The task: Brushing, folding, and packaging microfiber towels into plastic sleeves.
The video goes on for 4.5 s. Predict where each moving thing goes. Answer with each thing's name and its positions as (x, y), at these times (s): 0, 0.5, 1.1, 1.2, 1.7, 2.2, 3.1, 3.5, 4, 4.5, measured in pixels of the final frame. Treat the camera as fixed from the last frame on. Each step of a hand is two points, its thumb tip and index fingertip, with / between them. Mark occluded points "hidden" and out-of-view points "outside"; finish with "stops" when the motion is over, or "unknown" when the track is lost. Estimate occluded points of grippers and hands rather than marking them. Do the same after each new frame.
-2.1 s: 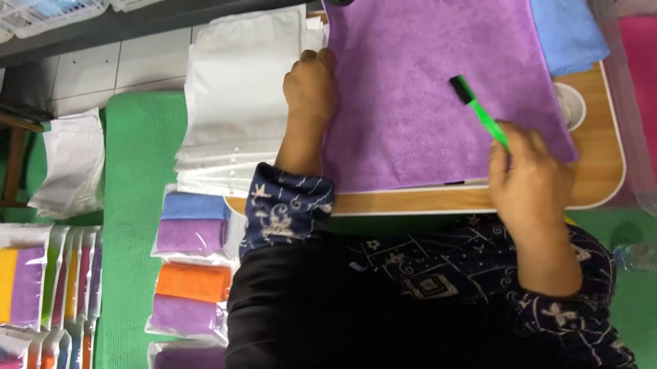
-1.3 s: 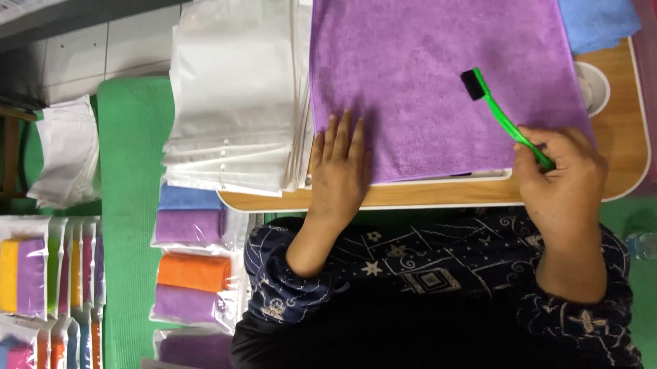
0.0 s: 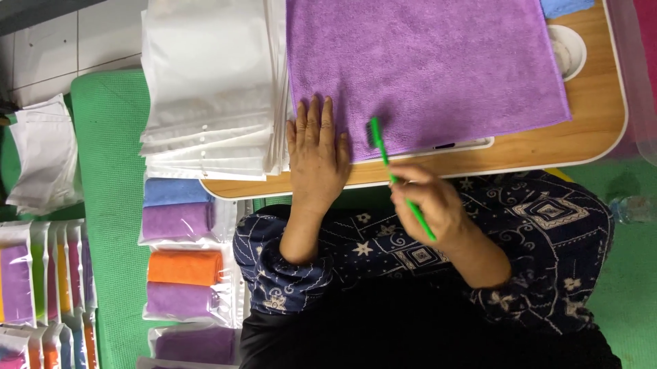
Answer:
green brush with black bristles: (395, 179) (584, 152) (524, 145) (595, 136) (391, 155) (497, 96) (507, 100) (559, 96) (488, 106) (476, 117)
left hand: (343, 134)/(328, 98) (342, 135)/(332, 99) (339, 140)/(328, 99) (339, 140)/(330, 99) (345, 112)/(327, 80) (354, 114)/(332, 78) (358, 116)/(332, 81) (357, 117)/(330, 81) (361, 118)/(333, 84) (360, 129)/(332, 92)
right hand: (392, 190)/(391, 188) (580, 161)/(580, 166) (524, 160)/(516, 164) (586, 152)/(581, 141) (401, 174)/(394, 168) (513, 131)/(497, 109) (527, 141)/(511, 106) (582, 130)/(567, 97) (506, 137)/(494, 114) (495, 145)/(486, 124)

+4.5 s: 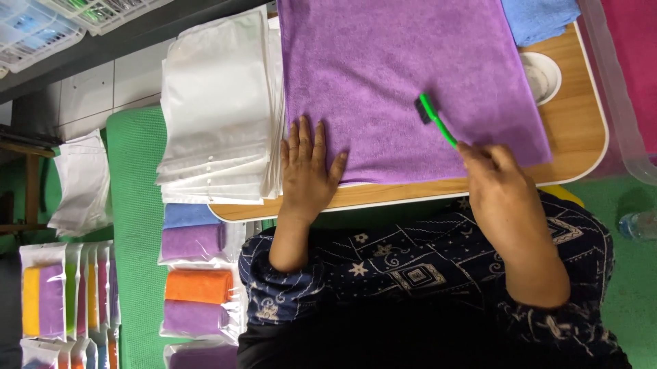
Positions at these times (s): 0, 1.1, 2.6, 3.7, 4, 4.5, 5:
purple microfiber towel: (406, 72) (405, 83) (401, 83) (404, 91) (406, 93) (400, 110) (401, 106)
green brush with black bristles: (452, 141) (403, 144) (468, 91) (482, 104) (472, 114) (409, 139) (534, 79)
left hand: (346, 155)/(321, 123) (343, 139)/(315, 105) (334, 137)/(312, 104) (346, 140)/(323, 107) (351, 140)/(325, 108) (355, 153)/(326, 118) (328, 131)/(309, 104)
right hand: (471, 167)/(461, 147) (424, 167)/(413, 146) (499, 126)/(476, 97) (515, 137)/(485, 110) (495, 142)/(475, 119) (437, 168)/(418, 152) (561, 114)/(548, 89)

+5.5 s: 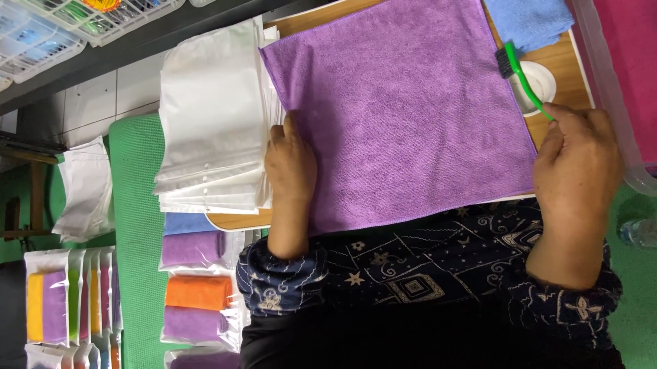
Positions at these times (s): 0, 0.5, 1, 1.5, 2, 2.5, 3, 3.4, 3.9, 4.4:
purple microfiber towel: (398, 118) (385, 131) (366, 131) (369, 136) (384, 105) (367, 118) (375, 145) (373, 144) (373, 149) (381, 139)
green brush with black bristles: (533, 97) (527, 103) (524, 116) stops
left hand: (292, 140)/(293, 114) (262, 165)/(254, 149) (258, 174)/(259, 157) (226, 162)/(211, 140) (168, 167)/(165, 145) (274, 256)/(291, 234) (284, 179)/(271, 167) (261, 187)/(259, 167) (278, 189)/(279, 203) (270, 212)/(266, 215)
right hand: (557, 128)/(546, 104) (540, 126)/(540, 102) (460, 75)/(472, 75) (488, 11)/outside outside (533, 46)/(494, 43) (430, 40)/(423, 18) (422, 19)/(422, 20) (408, 40)/(409, 38) (443, 13)/outside

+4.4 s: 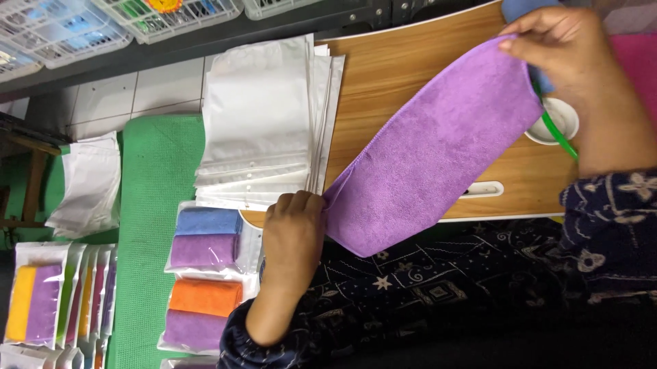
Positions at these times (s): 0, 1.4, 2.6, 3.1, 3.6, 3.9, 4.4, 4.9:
purple microfiber towel: (436, 149) (416, 138) (418, 131) (418, 130) (418, 130) (419, 129) (418, 127) (426, 121)
green brush with black bristles: (551, 125) (551, 125) (479, 135) (459, 120) (438, 116) (440, 87) (438, 129) (448, 164)
left hand: (323, 208)/(319, 211) (358, 205)/(358, 201) (389, 154)/(379, 126) (391, 155)/(379, 125) (392, 155)/(379, 125) (393, 154)/(380, 124) (391, 151)/(376, 123) (397, 156)/(392, 127)
right hand: (497, 48)/(503, 34) (425, 122)/(425, 91) (497, 150)/(484, 135) (488, 147)/(460, 121) (470, 132)/(438, 117) (468, 104)/(440, 88) (458, 137)/(440, 126) (471, 172)/(461, 169)

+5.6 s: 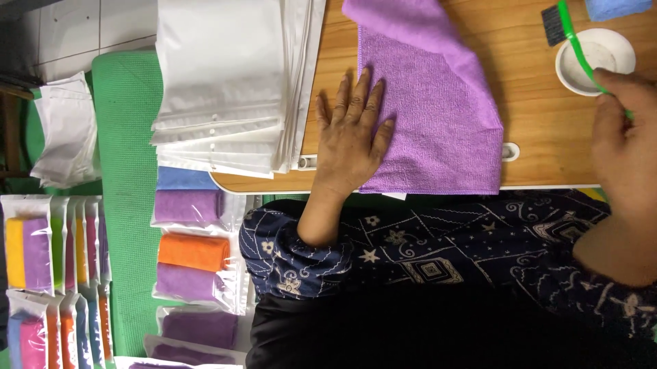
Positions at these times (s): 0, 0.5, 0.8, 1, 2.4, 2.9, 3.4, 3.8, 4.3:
purple microfiber towel: (426, 97) (431, 92) (429, 88) (429, 87) (436, 58) (454, 99) (453, 70) (450, 65) (444, 69)
green brush with black bristles: (588, 72) (539, 98) (500, 139) (500, 140) (588, 73) stops
left hand: (393, 120)/(384, 77) (393, 122)/(386, 79) (403, 77)/(399, 57) (419, 58)/outside (421, 176)/(427, 159) (354, 175)/(400, 167) (390, 142)/(393, 110) (393, 133)/(393, 94) (384, 123)/(386, 83)
right hand: (610, 96)/(600, 74) (571, 115)/(550, 96) (535, 156)/(507, 142) (537, 158)/(506, 145) (482, 208)/(460, 149) (512, 178)/(500, 175) (514, 117)/(548, 36) (513, 98)/(517, 95) (506, 104)/(498, 68)

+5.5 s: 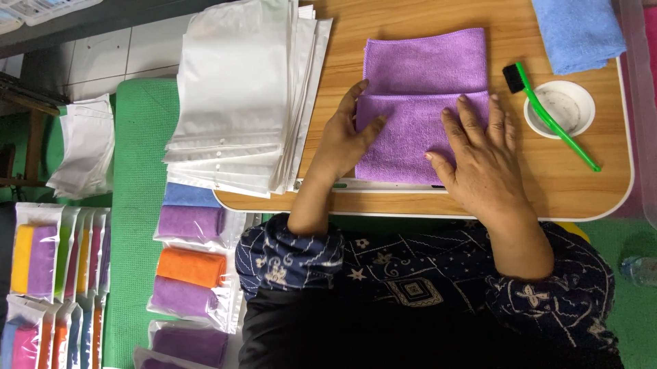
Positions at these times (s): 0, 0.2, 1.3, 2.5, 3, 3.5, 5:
purple microfiber towel: (424, 109) (425, 109) (425, 108) (425, 110) (426, 106) (421, 108) (429, 139)
left hand: (386, 119)/(369, 83) (386, 123)/(381, 94) (393, 143)/(400, 114) (385, 120)/(376, 99) (429, 146)/(426, 101) (427, 149)/(419, 107) (372, 119)/(376, 113)
right hand: (428, 158)/(445, 112) (428, 159)/(446, 112) (424, 152)/(427, 111) (424, 153)/(433, 112) (430, 146)/(445, 109) (434, 141)/(449, 105) (497, 133)/(477, 128)

